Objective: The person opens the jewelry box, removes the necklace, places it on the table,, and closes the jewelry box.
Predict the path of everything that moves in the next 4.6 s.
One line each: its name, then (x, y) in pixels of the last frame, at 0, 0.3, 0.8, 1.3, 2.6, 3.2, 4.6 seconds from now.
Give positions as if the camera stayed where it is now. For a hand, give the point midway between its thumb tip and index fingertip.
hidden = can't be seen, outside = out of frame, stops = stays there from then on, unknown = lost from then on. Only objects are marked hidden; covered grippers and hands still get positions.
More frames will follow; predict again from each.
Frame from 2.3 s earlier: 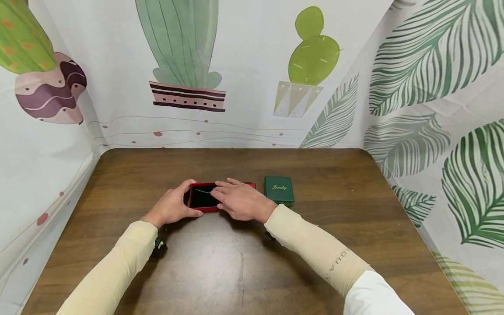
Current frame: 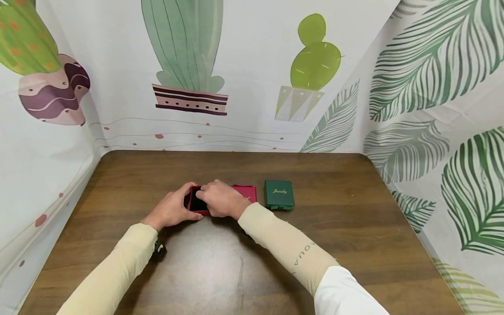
thin chain necklace with pendant: (199, 193) (200, 192) (202, 190) hidden (202, 180) (202, 178) (199, 172)
right hand: (206, 203) (207, 197) (207, 190) (205, 189) (204, 178) (204, 174) (203, 164)

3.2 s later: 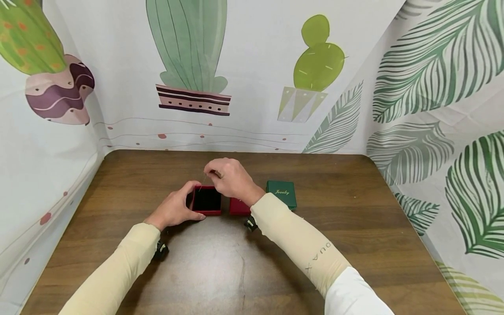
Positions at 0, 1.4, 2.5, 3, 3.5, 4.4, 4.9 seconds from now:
thin chain necklace with pendant: (205, 178) (202, 172) (201, 170) (200, 169) (202, 172) (208, 195) (207, 199)
right hand: (207, 174) (205, 164) (203, 161) (202, 159) (203, 159) (207, 176) (209, 190)

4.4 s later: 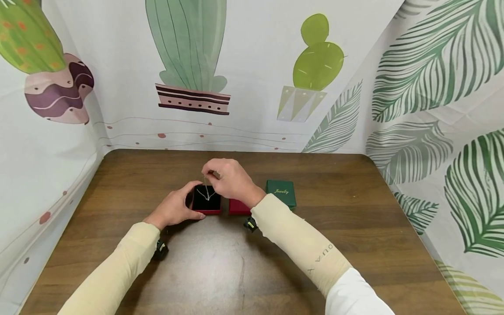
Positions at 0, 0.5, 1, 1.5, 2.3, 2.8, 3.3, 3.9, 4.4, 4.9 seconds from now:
thin chain necklace with pendant: (207, 194) (206, 198) (206, 199) (207, 202) (207, 202) (207, 202) (208, 204) (208, 206) (210, 202) (212, 200)
black square insert pad: (207, 199) (207, 199) (207, 199) (207, 199) (207, 199) (207, 199) (207, 198) (209, 194) (213, 189) (213, 187)
left hand: (204, 201) (204, 201) (204, 201) (205, 201) (204, 201) (205, 202) (204, 201) (202, 200) (201, 197) (200, 185)
right hand: (207, 175) (208, 190) (207, 194) (209, 191) (219, 187) (214, 191) (215, 189) (218, 185) (222, 180) (222, 178)

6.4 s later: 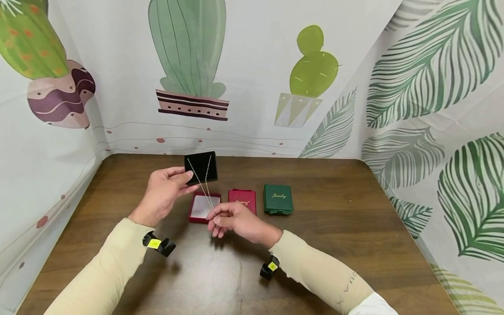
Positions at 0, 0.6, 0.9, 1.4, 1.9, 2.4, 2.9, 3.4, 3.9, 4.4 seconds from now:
thin chain necklace with pendant: (206, 189) (212, 191) (217, 170) (222, 160) (228, 162) (223, 153) (249, 143) (232, 164) stops
black square insert pad: (201, 168) (201, 174) (204, 182) (213, 195) (220, 208) (225, 223) (219, 222) (205, 213) (202, 211) (199, 211)
left hand: (191, 172) (192, 178) (197, 185) (203, 196) (212, 211) (216, 224) (208, 222) (195, 218) (192, 216) (188, 214)
right hand: (211, 221) (216, 210) (220, 175) (223, 147) (229, 137) (236, 131) (240, 133) (236, 145) (232, 149) (227, 150)

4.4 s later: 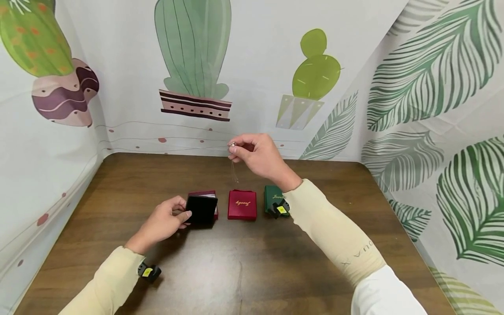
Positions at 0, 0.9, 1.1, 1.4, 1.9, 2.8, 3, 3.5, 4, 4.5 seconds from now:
thin chain necklace with pendant: (235, 167) (230, 153) (224, 154) (225, 147) (221, 174) (223, 194) (223, 196) (224, 198) (227, 183) (227, 183)
black square insert pad: (201, 211) (195, 202) (195, 201) (193, 201) (193, 203) (192, 202) (192, 203) (195, 204) (199, 204) (205, 205)
left hand: (190, 214) (186, 207) (185, 206) (184, 206) (183, 209) (183, 207) (184, 207) (186, 205) (189, 202) (194, 202)
right hand: (230, 150) (227, 137) (227, 135) (225, 129) (220, 176) (220, 221) (222, 225) (223, 227) (222, 208) (217, 204)

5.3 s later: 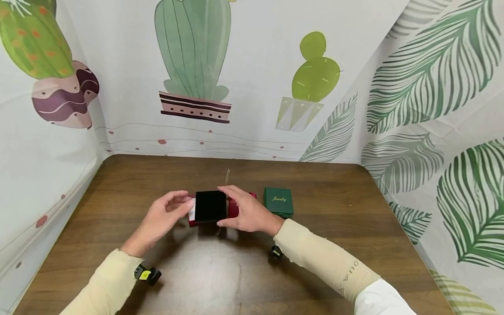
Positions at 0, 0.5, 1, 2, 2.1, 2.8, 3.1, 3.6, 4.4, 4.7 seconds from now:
left hand: (191, 199) (194, 205) (196, 207) stops

